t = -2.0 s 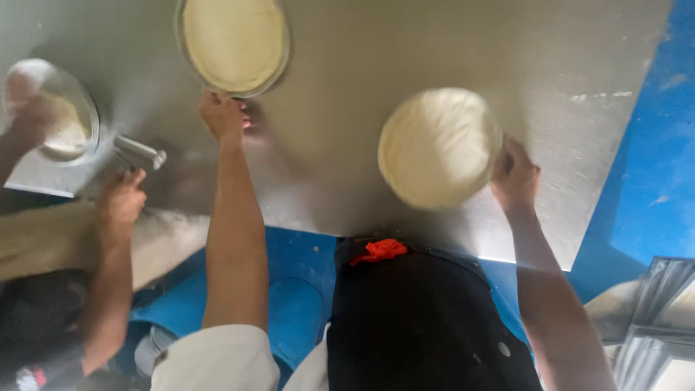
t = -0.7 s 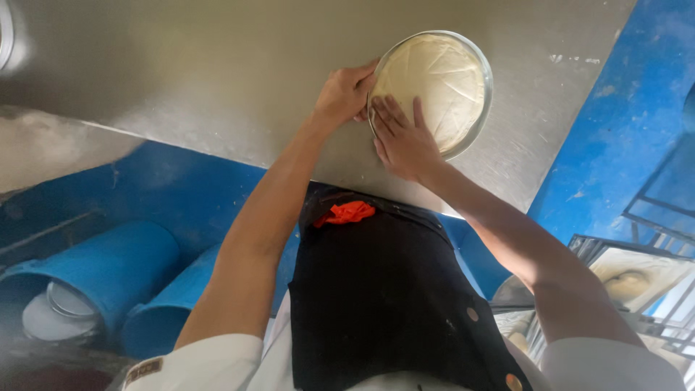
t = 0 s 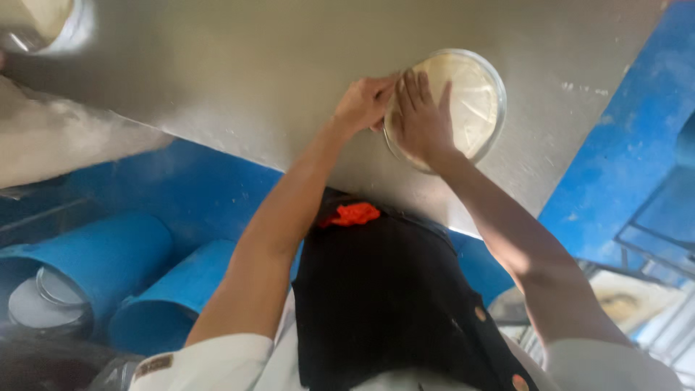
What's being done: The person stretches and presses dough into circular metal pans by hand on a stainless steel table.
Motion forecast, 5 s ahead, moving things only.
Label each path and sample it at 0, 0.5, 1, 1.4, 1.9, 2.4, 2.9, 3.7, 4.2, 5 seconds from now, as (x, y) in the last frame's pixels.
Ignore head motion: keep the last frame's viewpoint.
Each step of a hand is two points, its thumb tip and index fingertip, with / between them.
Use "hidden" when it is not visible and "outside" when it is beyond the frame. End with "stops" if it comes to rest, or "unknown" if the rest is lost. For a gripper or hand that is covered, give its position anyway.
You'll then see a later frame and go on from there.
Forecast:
round metal pan with dough: (445, 110) (448, 104) (451, 104) (451, 110) (452, 120) (454, 121) (462, 106) (459, 110) (450, 133) (456, 124)
left hand: (392, 83)/(402, 72) (393, 90)/(402, 83) (392, 84)/(397, 86) (393, 89)/(402, 86) (394, 93)/(397, 91) (395, 95)/(399, 96) (400, 101)/(397, 91) (400, 109)/(402, 92) (393, 108)/(402, 93) (399, 103)/(402, 103)
right hand: (396, 105)/(402, 75) (415, 88)/(420, 62) (392, 110)/(398, 83) (403, 86)/(419, 61) (392, 147)/(392, 122) (389, 129)/(397, 104) (396, 137)/(406, 108) (414, 113)/(426, 85) (401, 122)/(414, 99) (402, 116)/(415, 93)

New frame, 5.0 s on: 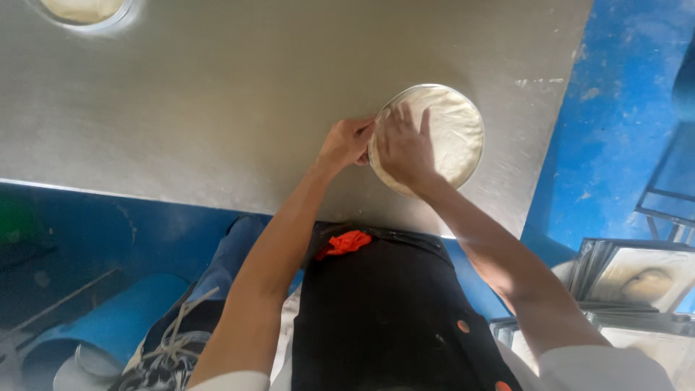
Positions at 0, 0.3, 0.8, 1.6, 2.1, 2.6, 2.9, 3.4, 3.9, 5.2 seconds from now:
round metal pan with dough: (426, 140) (428, 143) (425, 156) (419, 145) (416, 76) outside stops
round metal pan with dough: (84, 8) (84, 8) (84, 8) (84, 8) outside (363, 119) (407, 145) (414, 153) (411, 136) (431, 121)
left hand: (375, 125)/(378, 124) (372, 124)/(379, 120) (377, 133)/(380, 136) (357, 132)/(361, 134) (97, 50)/(65, 48) (322, 143)/(312, 109) (357, 139)/(364, 118) (361, 141)/(366, 131) (362, 129)/(365, 128) (376, 121)/(379, 112)
right hand: (380, 137)/(390, 112) (384, 136)/(393, 106) (376, 155)/(385, 129) (403, 129)/(405, 106) (386, 131)/(392, 99) (374, 145)/(382, 117) (367, 166)/(374, 140) (370, 145)/(377, 122) (365, 160)/(369, 132) (375, 142)/(379, 117)

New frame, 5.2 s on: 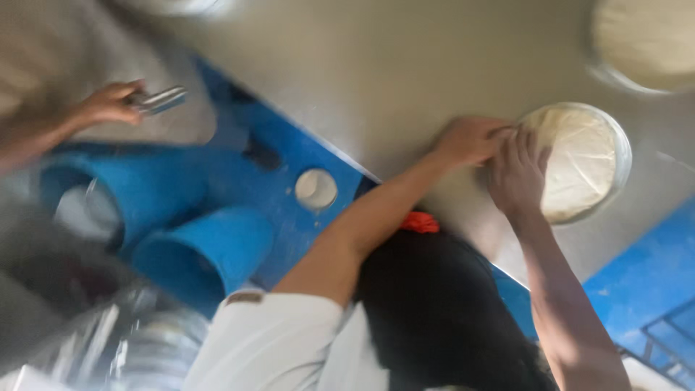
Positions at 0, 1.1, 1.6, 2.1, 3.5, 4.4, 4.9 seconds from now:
round metal pan with dough: (567, 163) (535, 184) (536, 195) (544, 183) (543, 199) (551, 196) (537, 202)
left hand: (504, 135)/(509, 126) (477, 147)/(478, 134) (479, 143)/(480, 140) (473, 149)/(475, 145) (498, 155)/(500, 150) (492, 155)/(492, 152) (484, 156)/(488, 153)
right hand: (493, 155)/(508, 132) (467, 159)/(501, 137) (456, 169)/(475, 149) (474, 148)/(496, 128) (476, 178)/(496, 157) (475, 175)/(487, 157) (487, 162)/(503, 149)

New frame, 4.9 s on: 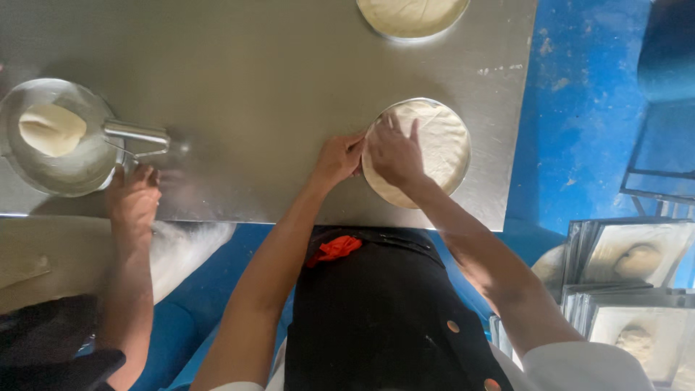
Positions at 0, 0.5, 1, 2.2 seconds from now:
round metal pan with dough: (417, 153) (418, 143) (415, 144) (381, 137)
left hand: (363, 141)/(368, 135) (363, 138)/(368, 134) (362, 134)/(365, 126) (396, 173)/(393, 137)
right hand: (369, 144)/(378, 125) (378, 134)/(379, 115) (371, 137)/(379, 113) (434, 137)/(437, 134)

